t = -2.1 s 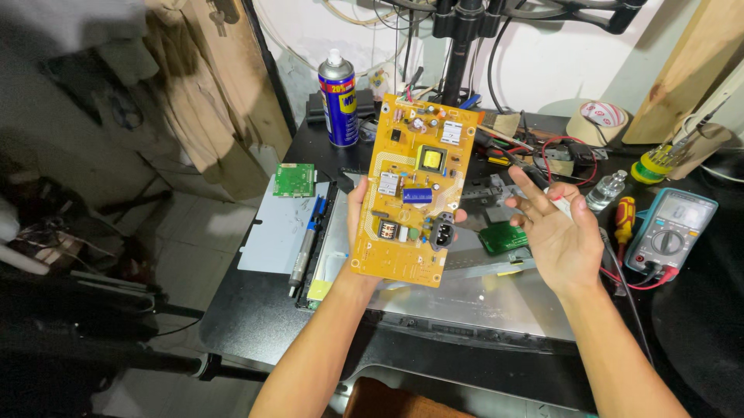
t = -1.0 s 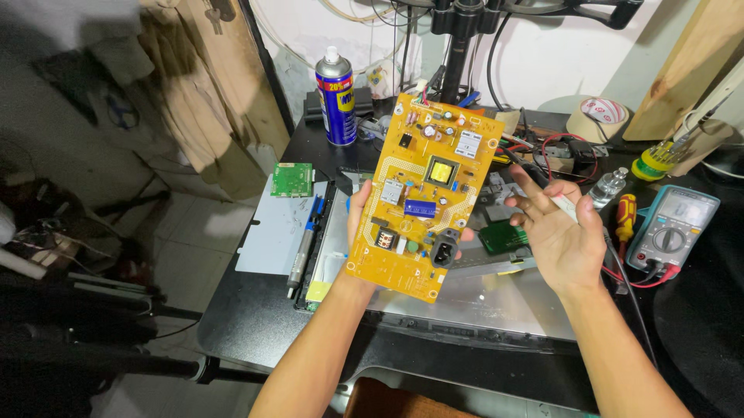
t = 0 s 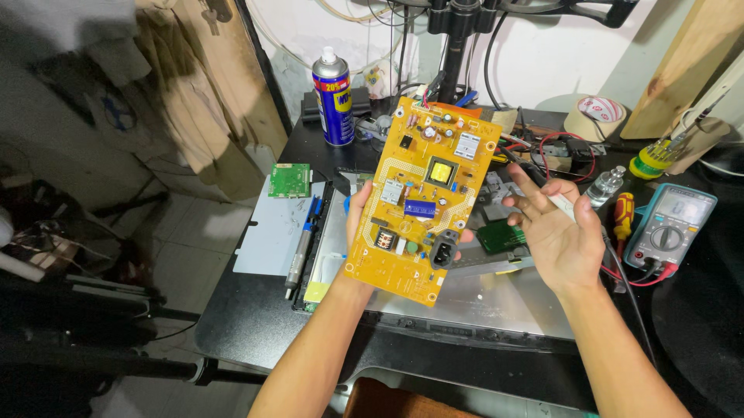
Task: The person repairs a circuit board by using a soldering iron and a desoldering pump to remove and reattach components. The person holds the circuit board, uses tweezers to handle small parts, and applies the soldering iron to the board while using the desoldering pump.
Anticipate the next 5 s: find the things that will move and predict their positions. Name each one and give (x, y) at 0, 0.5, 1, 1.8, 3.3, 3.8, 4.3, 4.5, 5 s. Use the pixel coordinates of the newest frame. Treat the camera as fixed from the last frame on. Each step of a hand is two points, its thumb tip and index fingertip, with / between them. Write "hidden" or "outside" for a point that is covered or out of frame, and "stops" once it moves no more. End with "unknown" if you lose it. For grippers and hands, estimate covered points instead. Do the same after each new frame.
large yellow and green circuit board: (424, 200) (422, 195) (454, 181) (454, 222) (440, 227) stops
white-handled soldering iron: (557, 199) (556, 199) (584, 195) (580, 196) (546, 201) (550, 204) (567, 203) (561, 201) (553, 195)
blue solder wire spool: (346, 206) (346, 206) (346, 206) (346, 206) (329, 176) (393, 164) (386, 177) stops
left hand: (367, 181)/(426, 172) (365, 182)/(408, 176) (438, 246)/(421, 180) (449, 265)/(452, 208) (337, 184)/(333, 161) (407, 167)/(405, 153) (399, 172)/(397, 164) (399, 172)/(396, 166) (396, 177)/(395, 171)
right hand: (589, 200)/(550, 191) (587, 201)/(549, 191) (589, 189)/(571, 187) (596, 204)/(575, 179) (533, 195)/(523, 185) (534, 193)/(525, 191) (554, 193)/(545, 192) (549, 189)/(541, 187) (541, 184)/(534, 183)

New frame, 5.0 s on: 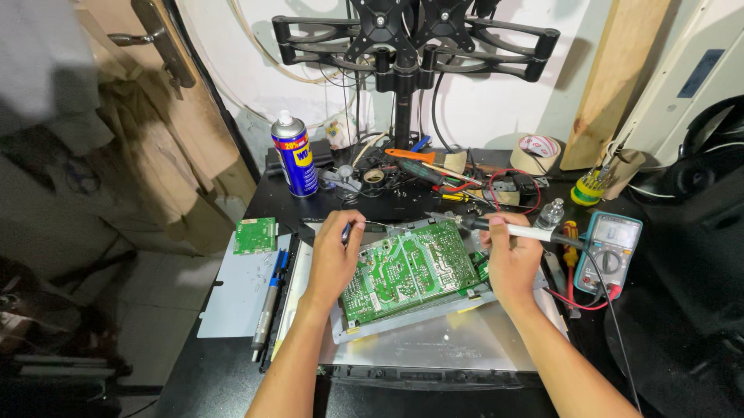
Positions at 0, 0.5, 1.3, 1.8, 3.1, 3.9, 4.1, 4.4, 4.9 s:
white-handled soldering iron: (509, 229) (507, 233) (504, 232) (497, 233) stops
left hand: (361, 224)/(359, 219) (366, 225)/(360, 221) (372, 231)/(367, 227) (366, 231)/(361, 225) (371, 234)/(366, 228) stops
right hand: (497, 219)/(491, 218) (494, 226)/(490, 225) (491, 224)/(486, 227) (485, 227)/(480, 230) stops

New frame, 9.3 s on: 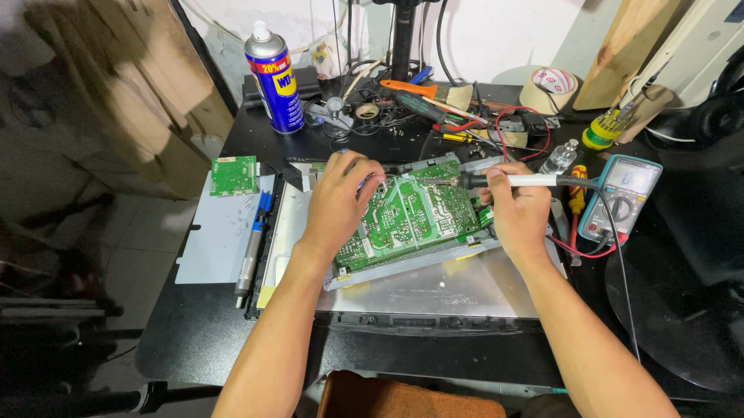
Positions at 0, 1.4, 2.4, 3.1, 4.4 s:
white-handled soldering iron: (507, 180) (573, 168) (519, 168) (510, 169) (504, 183)
blue solder wire spool: (359, 185) (477, 259) (488, 281) stops
blue and silver desoldering pump: (253, 244) (253, 244) hidden (253, 180) (341, 160)
left hand: (381, 181)/(378, 173) (480, 282)/(492, 254) (318, 198)/(310, 181) (269, 191)/(261, 180) (334, 156)/(328, 144)
right hand: (493, 172)/(488, 176) (566, 155)/(556, 155) (507, 162)/(501, 157) (498, 161)/(490, 157) (493, 174)/(485, 178)

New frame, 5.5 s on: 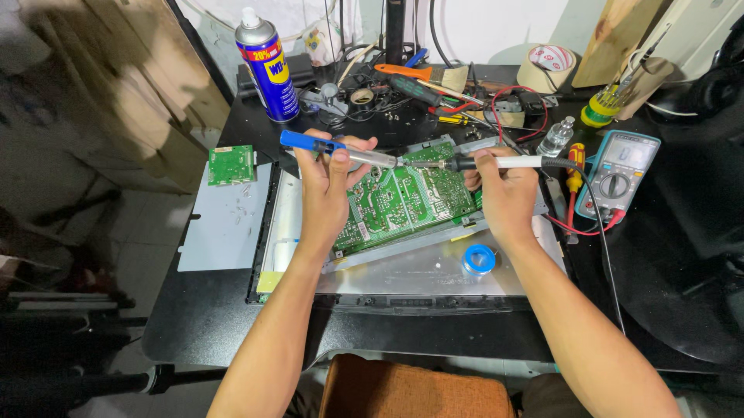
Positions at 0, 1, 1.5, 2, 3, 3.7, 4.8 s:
white-handled soldering iron: (494, 161) (494, 162) (493, 163) (493, 163) (521, 155) (525, 148) (499, 166)
blue and silver desoldering pump: (339, 150) (348, 152) (347, 153) (352, 153) (219, 163) (191, 164) (337, 118)
left hand: (337, 148)/(331, 138) (352, 152)/(342, 139) (350, 154)/(341, 139) (357, 155)/(348, 140) (129, 156)/(206, 162) (168, 154)/(189, 156) (324, 108)/(326, 96)
right hand: (482, 153)/(474, 158) (481, 153)/(472, 157) (480, 153)/(472, 158) (480, 154)/(472, 158) (511, 141)/(500, 141) (523, 140)/(511, 150) (485, 156)/(479, 162)

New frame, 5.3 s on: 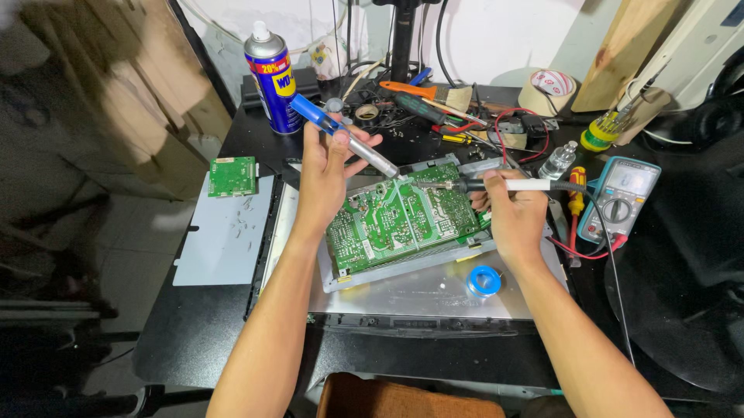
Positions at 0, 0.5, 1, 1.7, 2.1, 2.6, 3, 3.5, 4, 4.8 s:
white-handled soldering iron: (503, 185) (503, 184) (501, 183) (500, 184) (499, 184) (532, 176) (541, 170) (542, 165) (509, 187) (505, 186)
blue and silver desoldering pump: (345, 137) (345, 144) (341, 154) (352, 164) (358, 166) (253, 149) (198, 178) (191, 169) (329, 154) (346, 158)
left hand: (339, 131)/(341, 120) (340, 137)/(341, 128) (336, 149)/(336, 140) (352, 162)/(348, 151) (363, 165)/(357, 156) (232, 142)/(230, 123) (127, 166)/(194, 175) (162, 161)/(190, 165) (325, 149)/(338, 139) (345, 155)/(349, 148)
right hand: (490, 174)/(484, 179) (490, 173)/(483, 179) (489, 172)/(482, 177) (488, 173)/(480, 179) (487, 173)/(479, 178) (525, 162)/(513, 163) (531, 158)/(522, 162) (535, 157)/(522, 164) (500, 175)/(496, 178) (493, 176)/(486, 178)

